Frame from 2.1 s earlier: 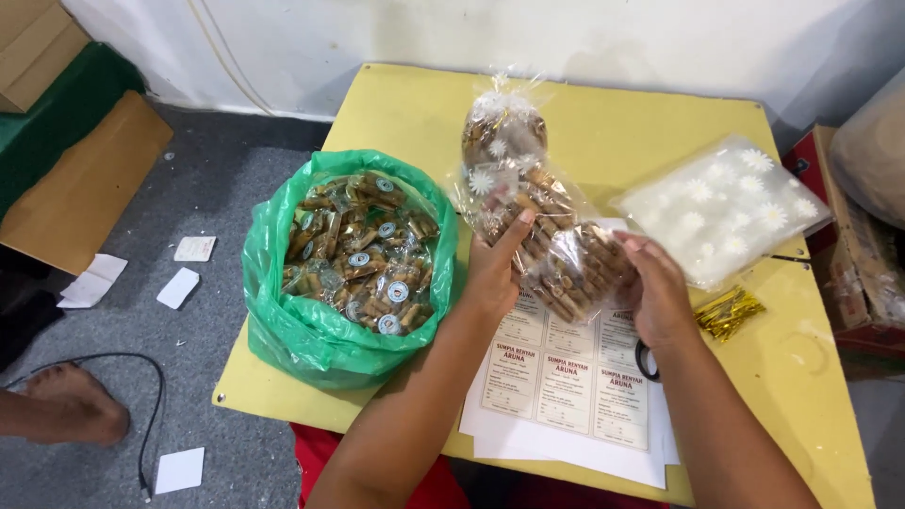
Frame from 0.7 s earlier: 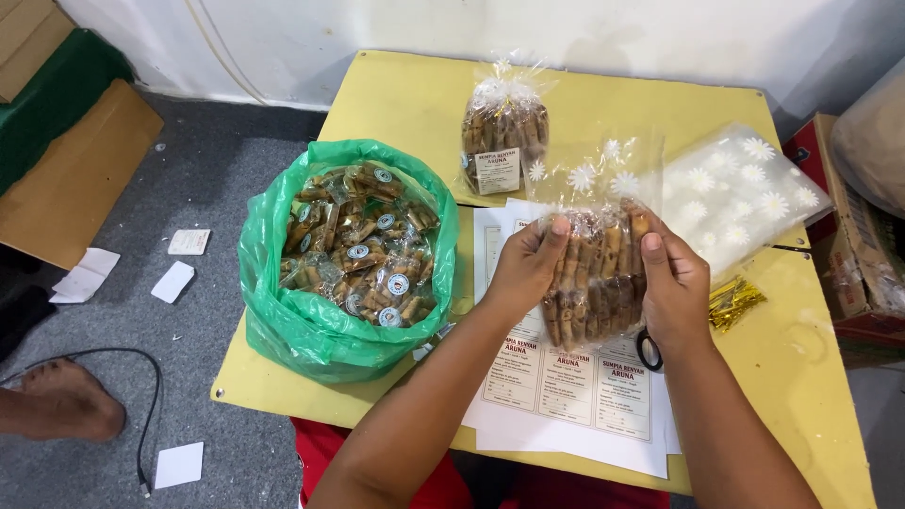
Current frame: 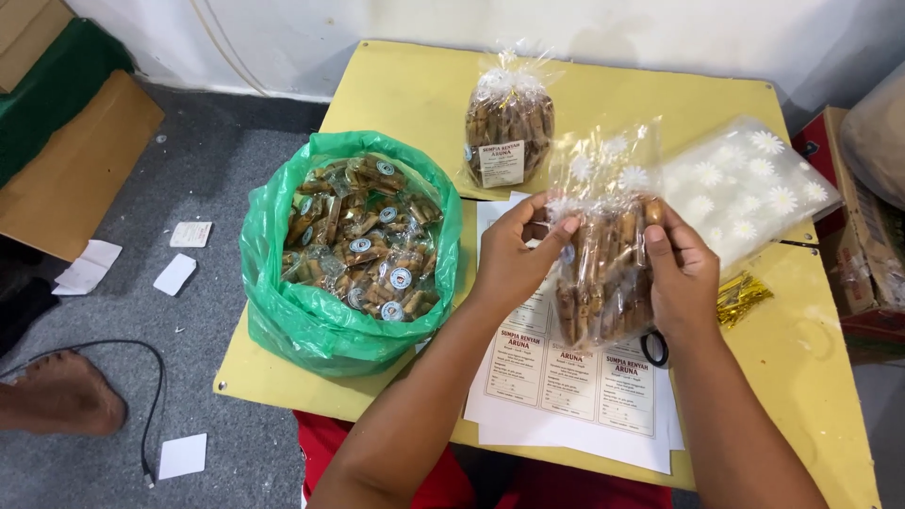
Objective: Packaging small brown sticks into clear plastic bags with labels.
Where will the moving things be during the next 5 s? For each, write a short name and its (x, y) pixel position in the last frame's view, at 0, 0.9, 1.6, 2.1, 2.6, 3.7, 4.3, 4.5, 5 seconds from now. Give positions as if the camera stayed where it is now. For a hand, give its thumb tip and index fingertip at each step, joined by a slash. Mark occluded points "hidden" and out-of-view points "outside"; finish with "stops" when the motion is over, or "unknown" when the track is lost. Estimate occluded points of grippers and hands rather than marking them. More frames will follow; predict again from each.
clear daisy-print bag of brown sticks: (605, 252) (592, 266) (592, 271) (592, 272) (595, 272) (603, 241) (592, 254) (582, 256) (554, 242)
left hand: (567, 226)/(548, 200) (577, 229)/(554, 246) (568, 221)/(569, 233) (539, 210)/(553, 228) (590, 256)/(571, 221) (602, 277)/(583, 209) (593, 252)/(571, 232) (584, 245)/(556, 237) (547, 232)/(527, 234)
right hand: (654, 229)/(656, 201) (647, 233)/(647, 222) (630, 242)/(632, 218) (615, 253)/(640, 202) (626, 244)/(647, 197) (649, 254)/(642, 214) (634, 235)/(621, 223) (638, 237)/(623, 257) (636, 254)/(622, 238)

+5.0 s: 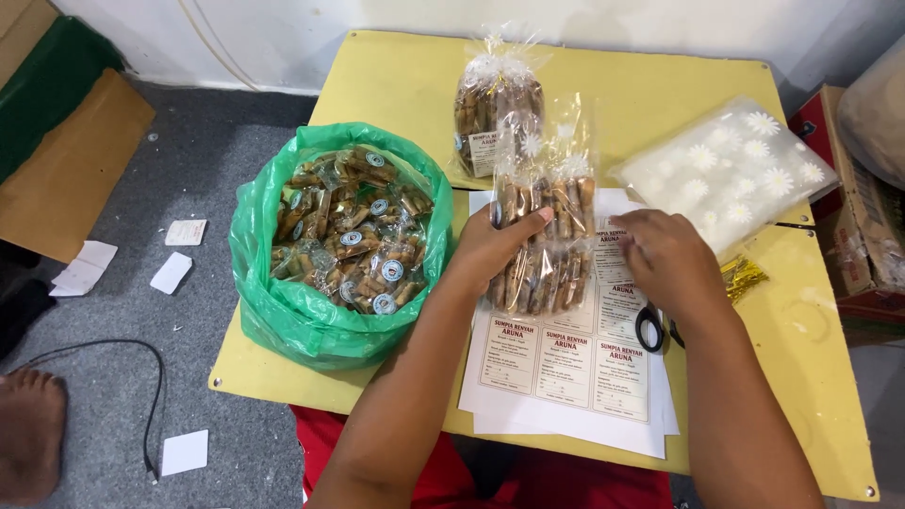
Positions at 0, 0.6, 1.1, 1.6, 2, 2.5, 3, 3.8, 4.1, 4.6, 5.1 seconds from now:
clear daisy-print bag of brown sticks: (544, 229) (551, 236) (559, 241) (559, 249) (564, 258) (572, 266) (573, 272) (575, 287) (576, 289) (562, 298) (565, 298)
white printed paper label: (614, 254) (614, 259) (666, 165) (638, 125) (602, 200) (598, 227) (584, 257) (584, 280) (579, 287) (559, 303) (558, 319)
left hand: (536, 219)/(517, 222) (531, 233)/(514, 231) (556, 225)/(555, 220) (561, 232)/(557, 227) (536, 199)/(548, 204) (548, 211)/(566, 206) (554, 215)/(573, 228) (566, 216)/(575, 230) (568, 215)/(586, 244) (537, 236)/(529, 238) (536, 237)/(551, 238)
right hand: (629, 239)/(614, 223) (623, 245)/(621, 237) (706, 157)/(704, 146) (664, 88)/(660, 87) (629, 156)/(611, 158) (632, 183)/(627, 198) (608, 221)/(597, 227) (609, 221)/(601, 241) (601, 224)/(597, 244) (575, 229)/(563, 249) (554, 235)/(549, 254)

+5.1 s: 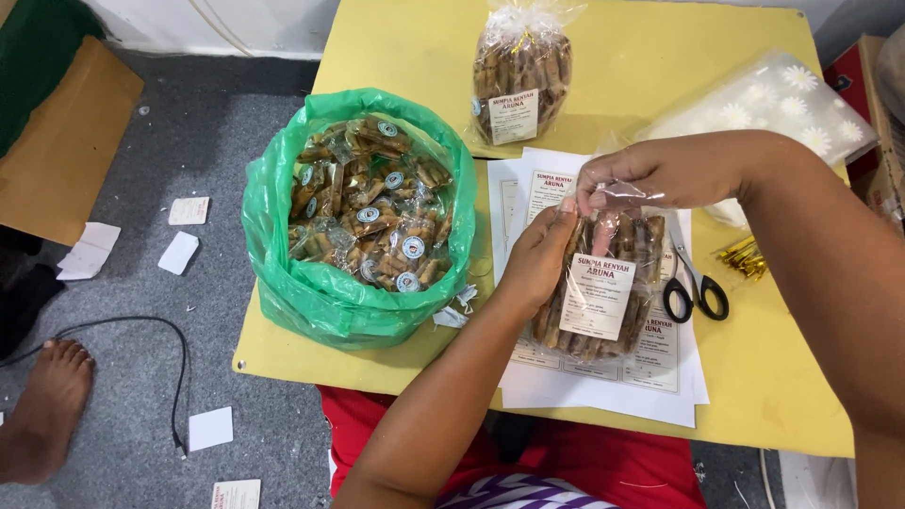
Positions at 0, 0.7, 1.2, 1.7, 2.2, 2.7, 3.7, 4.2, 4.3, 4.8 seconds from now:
clear daisy-print bag of brown sticks: (600, 271) (603, 277) (604, 280) (607, 275) (604, 258) (596, 249) (604, 243) (600, 253) stops
left hand: (570, 208)/(582, 208) (573, 210)/(589, 210) (570, 207)/(588, 210) (582, 212)/(592, 204) (586, 209)/(579, 203) (546, 212)/(549, 213) (561, 173)/(573, 182) (597, 200)/(575, 182) (588, 207)/(564, 188) (616, 205)/(590, 186)
right hand: (593, 207)/(584, 226) (589, 211)/(587, 234) (581, 217)/(585, 234) (618, 177)/(596, 200) (694, 74)/(688, 85) (640, 178)/(622, 186) (678, 170)/(652, 197) (650, 177)/(636, 202) (657, 175)/(641, 200) (647, 184)/(632, 213)

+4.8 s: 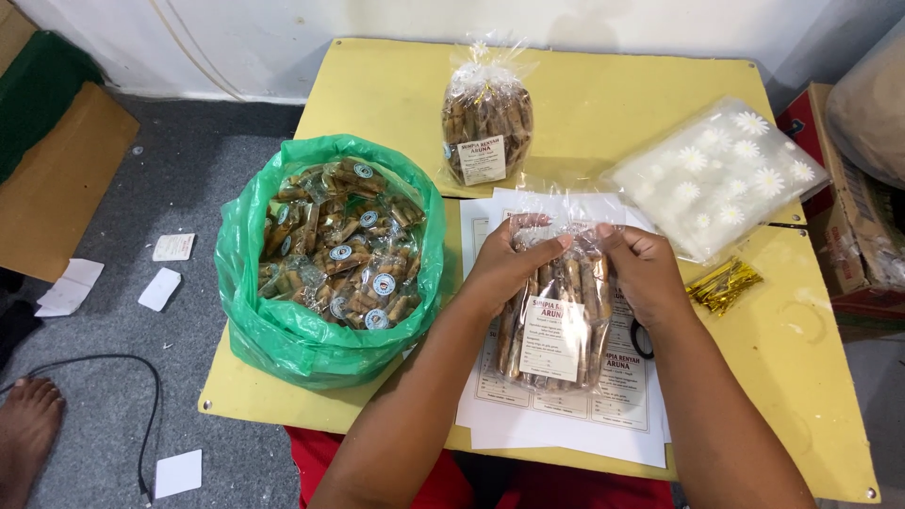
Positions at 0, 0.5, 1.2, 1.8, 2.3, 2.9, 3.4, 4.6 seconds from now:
clear daisy-print bag of brown sticks: (557, 297) (558, 296) (573, 272) (563, 281) (571, 283) (576, 284) (574, 286) (570, 276)
left hand: (568, 249)/(548, 230) (531, 228)/(533, 235) (547, 203)/(552, 189) (569, 251)/(544, 262) (590, 230)/(566, 220) (573, 220)/(565, 222) (577, 226)/(572, 227) (563, 203)/(546, 222)
right hand: (601, 229)/(589, 255) (604, 223)/(595, 234) (638, 208)/(625, 242) (614, 209)/(604, 255) (624, 207)/(613, 243) (670, 194)/(640, 223) (689, 185)/(669, 186) (646, 216)/(615, 239)

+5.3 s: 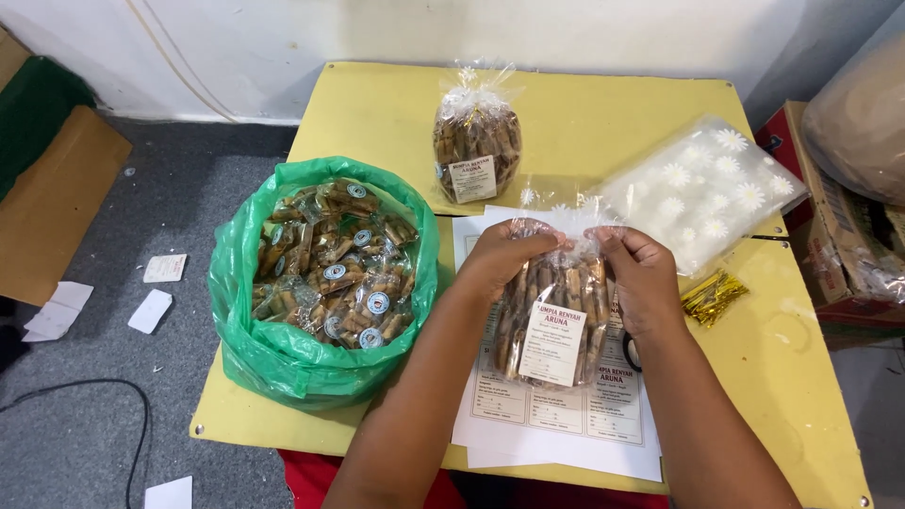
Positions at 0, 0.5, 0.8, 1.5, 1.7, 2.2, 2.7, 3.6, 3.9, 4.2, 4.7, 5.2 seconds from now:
clear daisy-print bag of brown sticks: (559, 296) (568, 291) (575, 291) (591, 250) (584, 252) (593, 261) (579, 247) (560, 275) (566, 278) (565, 287) (566, 302) (569, 294)
white printed paper label: (552, 344) (565, 343) (575, 339) (577, 299) (573, 304) (575, 312) (570, 304) (557, 327) (565, 330) (566, 330) (566, 341) (567, 331)
left hand: (535, 240)/(525, 241) (528, 233)/(529, 229) (596, 275)/(541, 219) (585, 245)/(563, 197) (583, 248)/(562, 201) (604, 234)/(581, 206) (583, 196)/(579, 195) (585, 215)/(564, 208) (592, 216)/(566, 199) (561, 217)/(551, 222) (568, 233)/(561, 235) (559, 221)/(554, 234)
right hand: (598, 231)/(590, 238) (603, 231)/(595, 237) (632, 227)/(622, 229) (627, 236)/(644, 203) (646, 239)/(628, 206) (659, 218)/(644, 265) (642, 196)/(628, 209) (629, 201)/(590, 237) (610, 222)/(599, 247) (586, 214)/(585, 248) (574, 233)/(594, 274) (587, 220)/(581, 243)

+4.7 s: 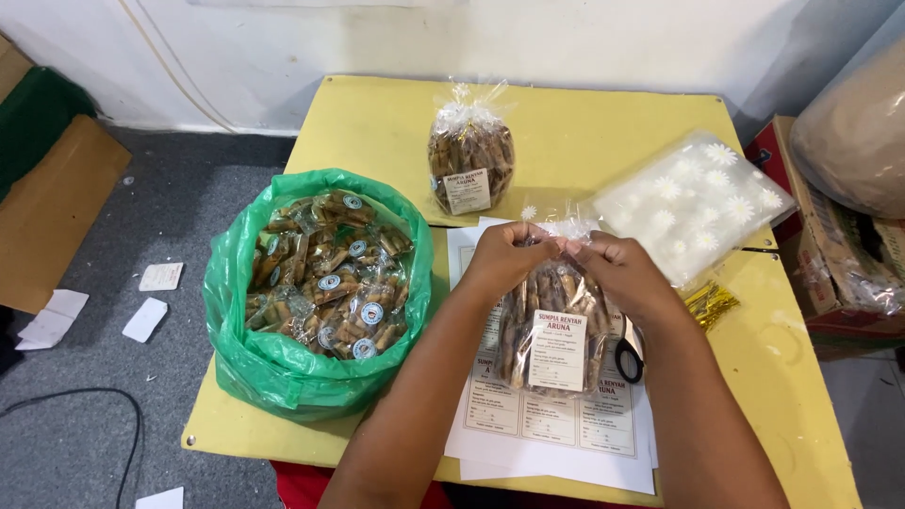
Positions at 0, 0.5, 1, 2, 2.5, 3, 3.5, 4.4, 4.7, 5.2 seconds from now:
left hand: (559, 244)/(553, 246) (551, 232)/(547, 244) (554, 249)/(554, 253) (559, 238)/(559, 234) (575, 254)/(568, 274) (588, 272)/(578, 276) (558, 240)/(555, 253) (563, 234)/(556, 242) (566, 232)/(561, 223) (566, 231)/(561, 229)
right hand: (565, 243)/(585, 284) (578, 230)/(572, 254) (570, 247)/(592, 282) (561, 247)/(576, 273) (561, 245)/(567, 261) (580, 224)/(548, 227) (571, 262)/(556, 247) (598, 231)/(590, 268) (585, 236)/(589, 261) (578, 233)/(578, 262)

